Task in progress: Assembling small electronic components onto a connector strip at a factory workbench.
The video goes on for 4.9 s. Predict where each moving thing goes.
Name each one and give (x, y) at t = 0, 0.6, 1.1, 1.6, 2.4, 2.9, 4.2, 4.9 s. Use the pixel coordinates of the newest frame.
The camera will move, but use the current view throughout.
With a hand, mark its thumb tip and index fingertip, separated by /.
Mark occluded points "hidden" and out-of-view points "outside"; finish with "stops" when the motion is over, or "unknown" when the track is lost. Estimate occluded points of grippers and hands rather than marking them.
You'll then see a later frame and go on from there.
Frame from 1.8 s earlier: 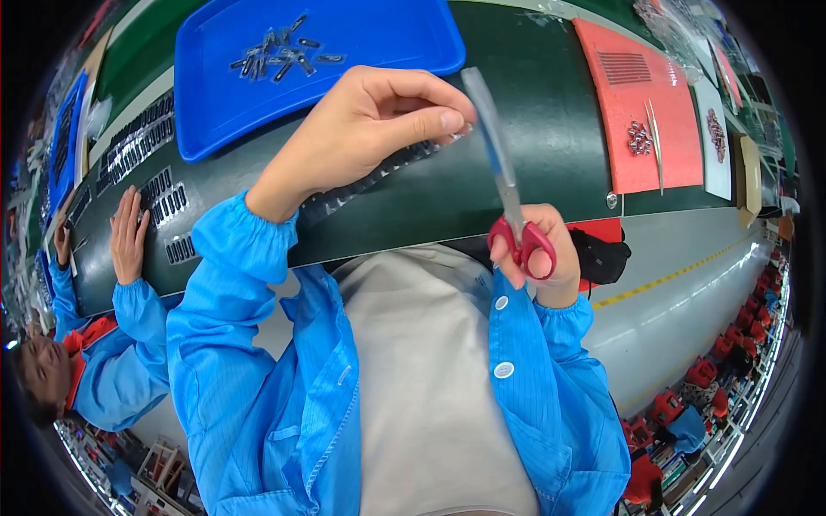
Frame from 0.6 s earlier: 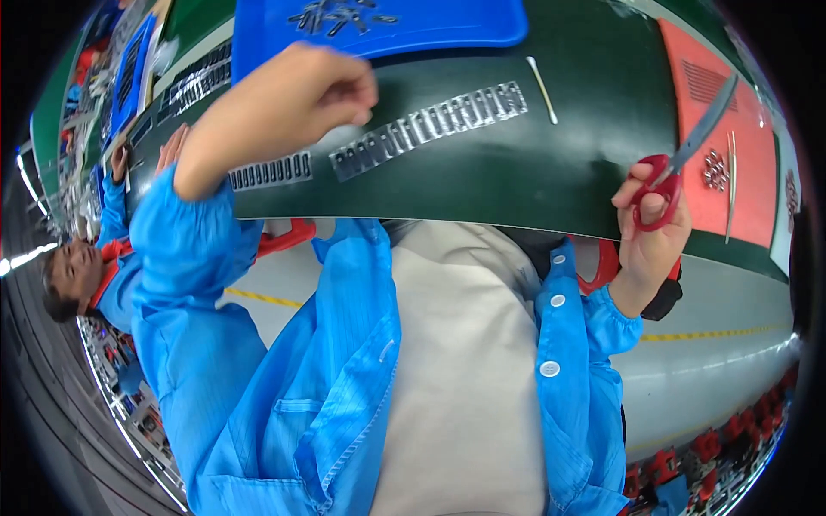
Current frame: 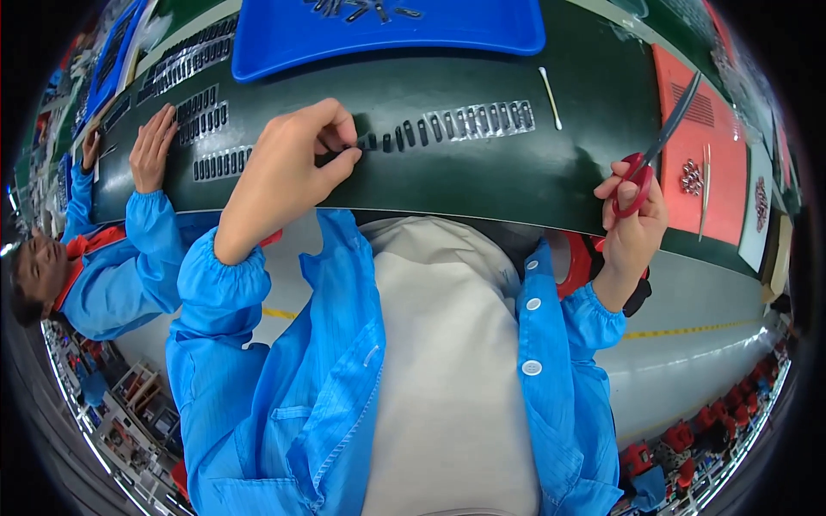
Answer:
red-handled scissors: (654, 150) (620, 152) (618, 179) (611, 173) (607, 170) (646, 182) (637, 126) (618, 101)
clear strip of black components: (432, 129) (510, 89) (536, 110) (533, 110) (531, 110) (532, 116) (506, 88) (385, 111)
left hand: (349, 159)/(345, 136) (587, 55)/outside (598, 101)/(576, 39) (600, 96)/(573, 40) (593, 98)/(568, 44) (588, 91)/(600, 79) (470, 1)/outside (300, 92)/(296, 74)
right hand: (627, 178)/(613, 160) (602, 209)/(586, 173) (608, 251)/(586, 210) (597, 242)/(583, 206) (583, 230)/(586, 206) (665, 251)/(589, 224) (625, 161)/(656, 150) (566, 104)/(573, 92)

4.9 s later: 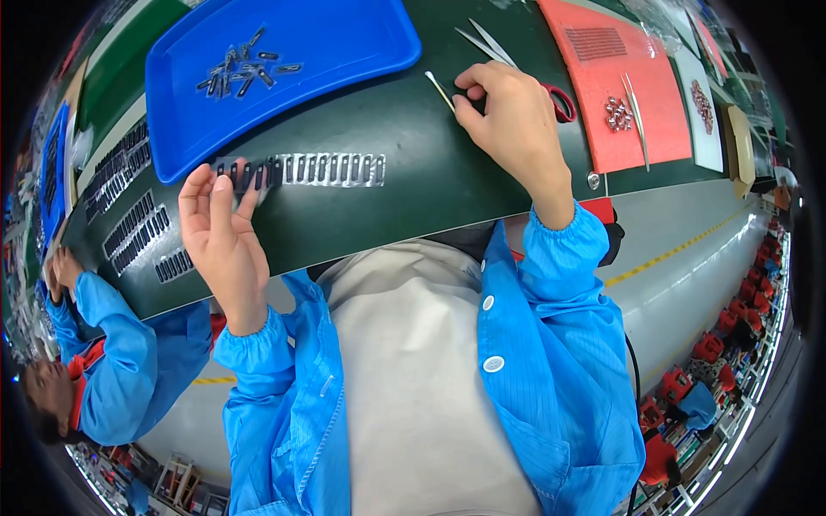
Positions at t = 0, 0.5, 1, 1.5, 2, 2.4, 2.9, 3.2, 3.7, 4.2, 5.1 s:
clear strip of black components: (297, 169) (303, 169) (307, 171) (307, 174) (313, 172) (318, 172) (317, 176) (297, 183) (319, 182) (342, 169) (349, 166)
cotton swab: (443, 93) (443, 93) (443, 93) (443, 93) (443, 93) (443, 93) (443, 93) (443, 93) (440, 94) (477, 118) (481, 125)
left hand: (217, 180)/(209, 163) (233, 182)/(212, 165) (236, 188)/(215, 165) (238, 190)/(218, 168) (239, 190)/(219, 169) (249, 187)/(230, 160) (288, 185)/(271, 154) (377, 188)/(379, 148) (400, 203)/(403, 158) (361, 222)/(353, 190) (447, 201)/(443, 161)
right hand: (464, 93)/(467, 78) (520, 36)/(521, 35) (518, 2)/(528, 11) outside/(529, 3) outside/(519, 1) outside (502, 81)/(514, 76) (538, 96)/(549, 93) (448, 95)/(458, 90) (472, 122)/(472, 118) (471, 131)/(468, 117)

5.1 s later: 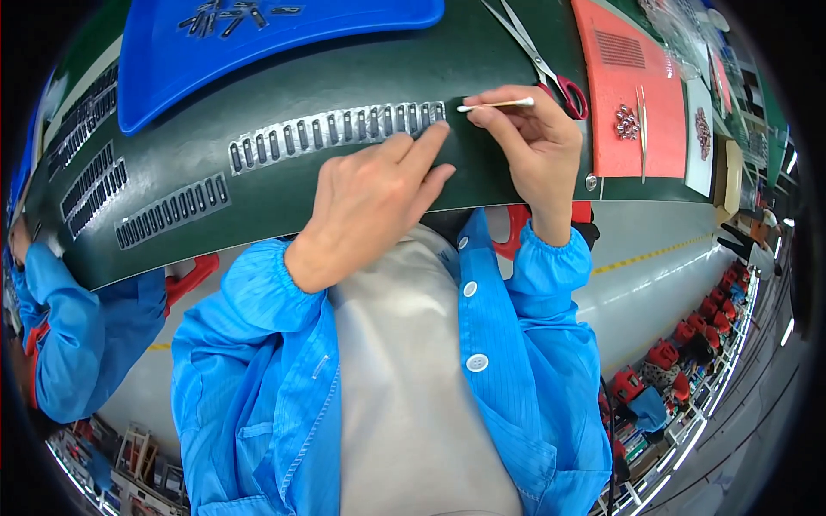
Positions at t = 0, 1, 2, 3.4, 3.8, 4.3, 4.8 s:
clear strip of black components: (336, 128) (340, 130) (336, 133) (337, 137) (334, 135) (342, 140) (352, 133)
cotton swab: (496, 104) (486, 101) (476, 102) (449, 111) (436, 106) stops
left hand: (439, 180)/(442, 137) (436, 177)/(438, 129) (437, 179)/(442, 132) (422, 185)/(420, 135) (403, 193)/(402, 141) (410, 189)/(409, 138) (401, 190)/(405, 141)
right hand: (478, 109)/(477, 94) (469, 110)/(469, 94) (454, 113)/(454, 100) (432, 118)/(430, 105) (421, 117)/(419, 103) stops

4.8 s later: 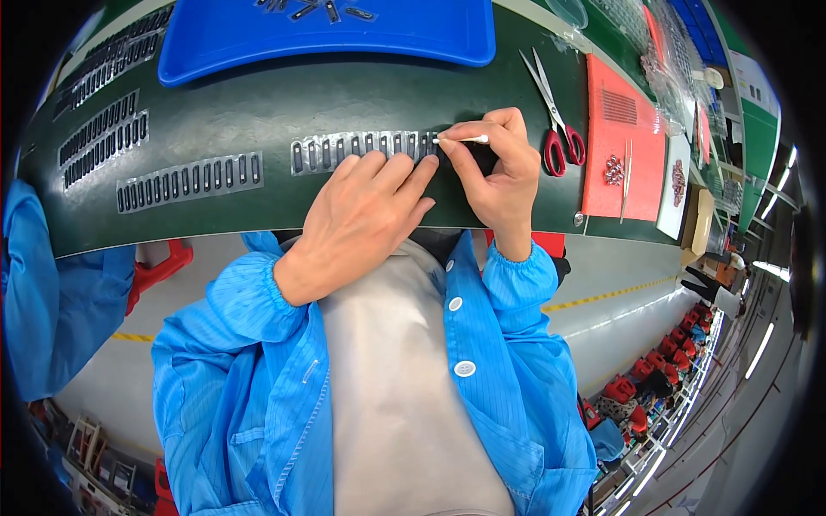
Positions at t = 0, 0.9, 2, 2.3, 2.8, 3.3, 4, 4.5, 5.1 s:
clear strip of black components: (385, 144) (388, 143) (403, 143) stops
cotton swab: (461, 139) (452, 138) (456, 139) (441, 135) (447, 138) (426, 140) (414, 136) (404, 135) (406, 137)
left hand: (418, 205)/(433, 161) (416, 204)/(425, 158) (415, 201)/(423, 157) (405, 201)/(413, 158) (404, 198)/(409, 158) (392, 196)/(398, 161) (386, 191)/(390, 158) (371, 197)/(376, 163) (369, 200)/(373, 164)
right hand: (446, 144)/(448, 134) (441, 143)/(442, 134) (442, 142)/(443, 133) (429, 139)/(430, 130) (432, 142)/(434, 131) (417, 144)/(416, 135) (408, 143)/(405, 134) (398, 142)/(395, 133) (395, 144)/(391, 133)

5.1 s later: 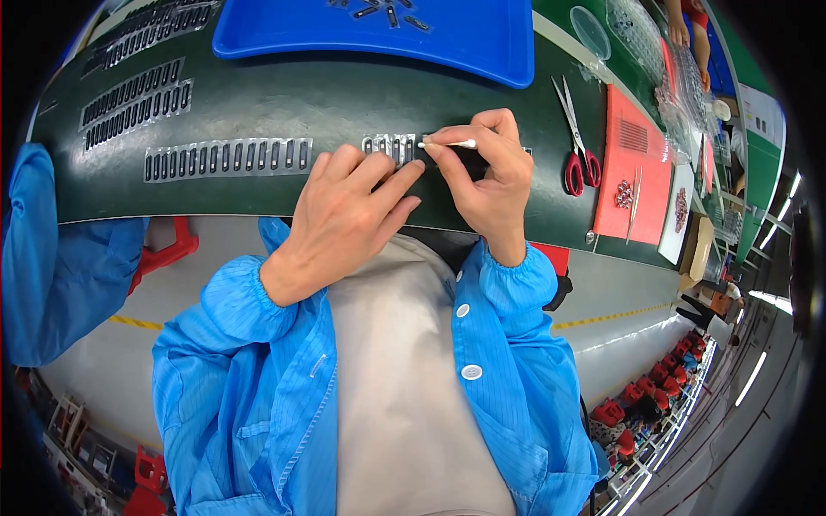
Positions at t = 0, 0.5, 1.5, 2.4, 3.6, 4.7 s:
clear strip of black components: (445, 152) (445, 152) (442, 153) (437, 152) (442, 85) (480, 106)
clear strip of black components: (226, 157) (226, 157) (226, 157) (226, 157) (245, 158) (373, 189)
cotton swab: (447, 144) (432, 145) hidden (407, 144) (469, 96) (419, 130)
left hand: (405, 200)/(415, 166) (401, 200)/(409, 166) (386, 198)/(394, 163) (376, 202)/(381, 165) (303, 209)/(298, 171) (321, 249)/(340, 251)

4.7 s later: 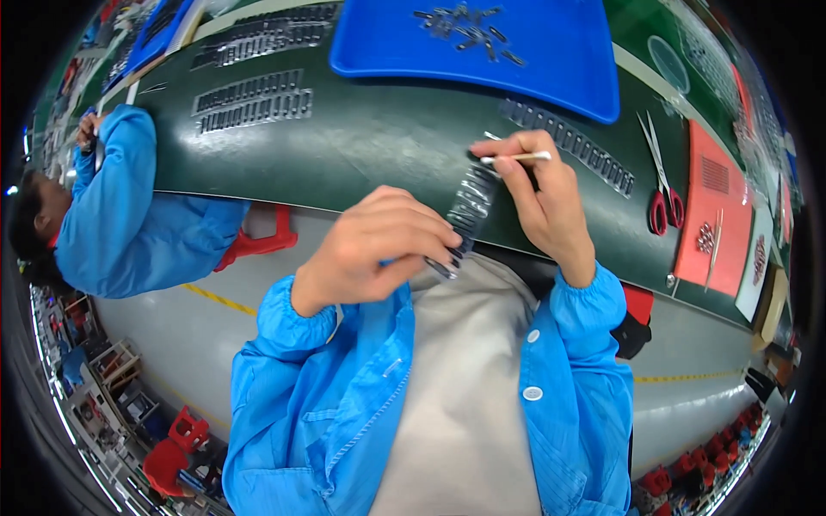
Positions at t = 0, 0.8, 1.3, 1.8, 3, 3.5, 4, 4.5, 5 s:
clear strip of black components: (471, 206) (456, 175) (458, 176) (460, 177) (465, 174) (474, 175) (474, 176) (482, 178) (483, 179)
cotton swab: (515, 157) (576, 178) (561, 196) (567, 196) (550, 185) stops
left hand: (418, 255)/(436, 258) (502, 229)/(518, 195) (514, 240)/(529, 206) (516, 240)/(531, 205) (515, 237)/(522, 203) stops
right hand: (501, 158)/(500, 151) (563, 180)/(566, 169) (552, 197)/(554, 188) (551, 198)/(555, 190) (541, 186)/(543, 180) (546, 182)/(548, 176) (542, 184)/(544, 177) stops

